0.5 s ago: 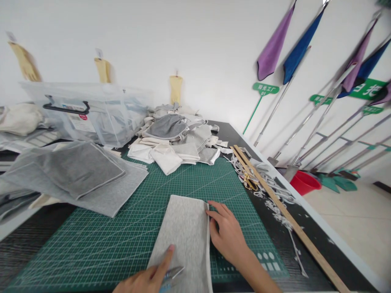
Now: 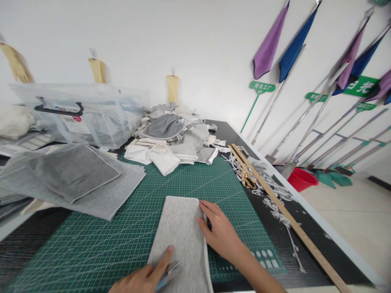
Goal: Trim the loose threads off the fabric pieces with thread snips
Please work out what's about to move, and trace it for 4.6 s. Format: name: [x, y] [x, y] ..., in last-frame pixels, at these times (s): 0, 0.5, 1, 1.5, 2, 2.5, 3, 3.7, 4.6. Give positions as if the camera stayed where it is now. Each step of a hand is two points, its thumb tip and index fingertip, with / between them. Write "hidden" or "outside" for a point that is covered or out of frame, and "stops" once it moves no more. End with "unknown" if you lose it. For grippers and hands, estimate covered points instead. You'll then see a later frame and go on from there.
light grey fabric piece: [181, 243] [181, 242] [185, 211] [186, 211] stops
blue thread snips: hidden [165, 281] [166, 231] [161, 237] [157, 237] [182, 243] [184, 245] [182, 237] [186, 235]
right hand: [201, 219]/[197, 205] [198, 216]/[195, 200] [201, 193]/[199, 185] [207, 212]/[201, 207] [210, 234]/[203, 236] [209, 242]/[207, 246] [203, 241]/[201, 243] [209, 236]/[204, 241] [201, 230]/[198, 230]

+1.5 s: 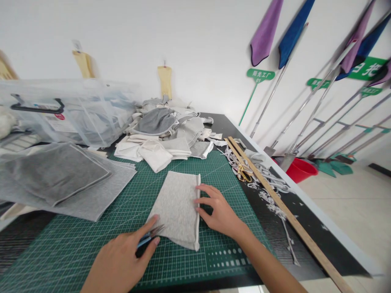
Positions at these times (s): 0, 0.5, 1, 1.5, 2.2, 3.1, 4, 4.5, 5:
light grey fabric piece: [178, 208] [178, 208] [176, 208] [178, 208] [177, 208] [178, 207] [162, 211] [158, 216] [160, 217]
blue thread snips: [150, 236] [146, 236] [172, 242] [173, 244] [171, 236] [174, 234] [118, 217] [85, 229] [110, 264]
left hand: [152, 236]/[155, 217] [156, 230]/[156, 217] [177, 242]/[181, 228] [171, 238]/[181, 234] [176, 231]/[180, 234] [178, 230]/[177, 244] [131, 210]/[129, 224] [102, 220]/[93, 229] [126, 249]/[125, 225]
right hand: [199, 209]/[192, 204] [201, 232]/[192, 234] [198, 241]/[196, 244] [192, 240]/[190, 242] [198, 235]/[192, 241] [190, 228]/[187, 229] [166, 239]/[165, 213] [194, 250]/[186, 232] [206, 196]/[202, 184]

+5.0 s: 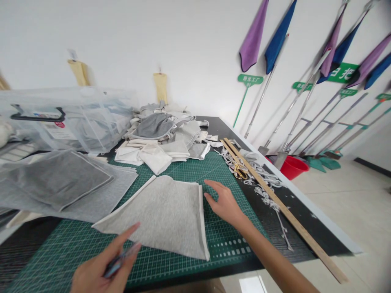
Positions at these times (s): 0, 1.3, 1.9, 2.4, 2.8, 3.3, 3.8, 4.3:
light grey fabric piece: [164, 216] [182, 218] [180, 217] [179, 218] [177, 216] [176, 214] [191, 221] [187, 211]
blue thread snips: [120, 262] [157, 211] [157, 210] [157, 212] [156, 212] [158, 212] [181, 196] [173, 202]
left hand: [134, 247]/[131, 226] [160, 208]/[158, 199] [158, 210]/[157, 200] [158, 212]/[158, 202] [158, 213]/[157, 202] [157, 213]/[159, 201] [179, 203]/[176, 195] [177, 202]/[181, 192]
right hand: [207, 193]/[202, 182] [220, 224]/[218, 220] [210, 237]/[204, 243] [275, 202]/[268, 200] [274, 201]/[272, 195] [201, 203]/[197, 193] [215, 256]/[214, 232] [186, 267]/[191, 236]

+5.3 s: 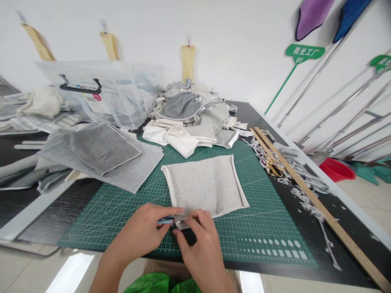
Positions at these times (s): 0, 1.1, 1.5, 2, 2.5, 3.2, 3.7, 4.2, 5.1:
blue thread snips: [170, 220] [162, 218] [163, 218] [162, 219] [158, 222] [153, 219] [160, 212] stops
left hand: [170, 220]/[183, 211] [169, 216]/[170, 218] [170, 217]/[171, 216] [170, 218]/[172, 215] [172, 218]/[176, 217] [166, 217]/[171, 213] [161, 217]/[170, 203] [162, 221]/[170, 204] [166, 222]/[173, 206]
right hand: [182, 229]/[179, 223] [179, 220]/[173, 220] [180, 222]/[175, 220] [179, 223]/[175, 219] [176, 216]/[169, 206] [175, 213]/[168, 213] [176, 214]/[171, 213] [176, 215]/[169, 216] [177, 216]/[170, 219]

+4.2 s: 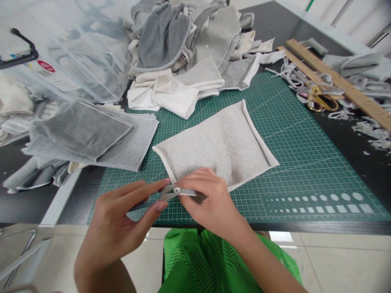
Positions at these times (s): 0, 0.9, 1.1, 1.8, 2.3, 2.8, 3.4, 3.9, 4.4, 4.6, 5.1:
blue thread snips: [156, 198] [159, 196] [159, 196] [157, 196] [157, 197] [158, 198] [158, 197] [157, 200] [153, 200] [148, 201] [153, 197]
left hand: [164, 202]/[170, 181] [169, 201]/[174, 182] [169, 203]/[175, 183] [168, 200]/[173, 185] [166, 201]/[171, 187] [166, 201]/[173, 186] [167, 200]/[172, 187] [164, 202]/[171, 189] [163, 202]/[167, 188] [157, 200]/[160, 186] [163, 201]/[166, 187]
right hand: [182, 190]/[173, 194] [184, 191]/[175, 196] [185, 190]/[174, 196] [184, 192]/[175, 195] [184, 192]/[174, 194] [185, 192]/[175, 194] [185, 192]/[174, 193] [187, 192]/[174, 193] [184, 193]/[170, 193] [182, 193]/[171, 195] [177, 195]/[170, 203]

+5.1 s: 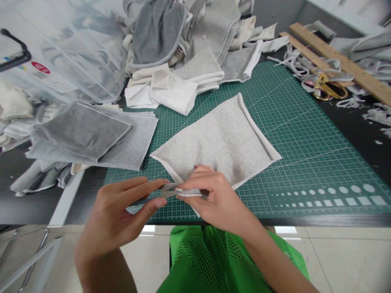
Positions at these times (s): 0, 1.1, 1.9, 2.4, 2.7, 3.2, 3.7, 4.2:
left hand: [165, 200]/[168, 185] [171, 202]/[177, 190] [168, 201]/[175, 190] [166, 204]/[171, 191] [161, 205]/[166, 190] [168, 206]/[173, 191] [167, 208]/[175, 193] [167, 207]/[175, 194]
right hand: [179, 193]/[173, 201] [175, 198]/[171, 205] [177, 196]/[170, 203] [178, 198]/[174, 204] [178, 197]/[174, 203] [181, 199]/[175, 202] [181, 201]/[179, 206] [180, 202]/[178, 206]

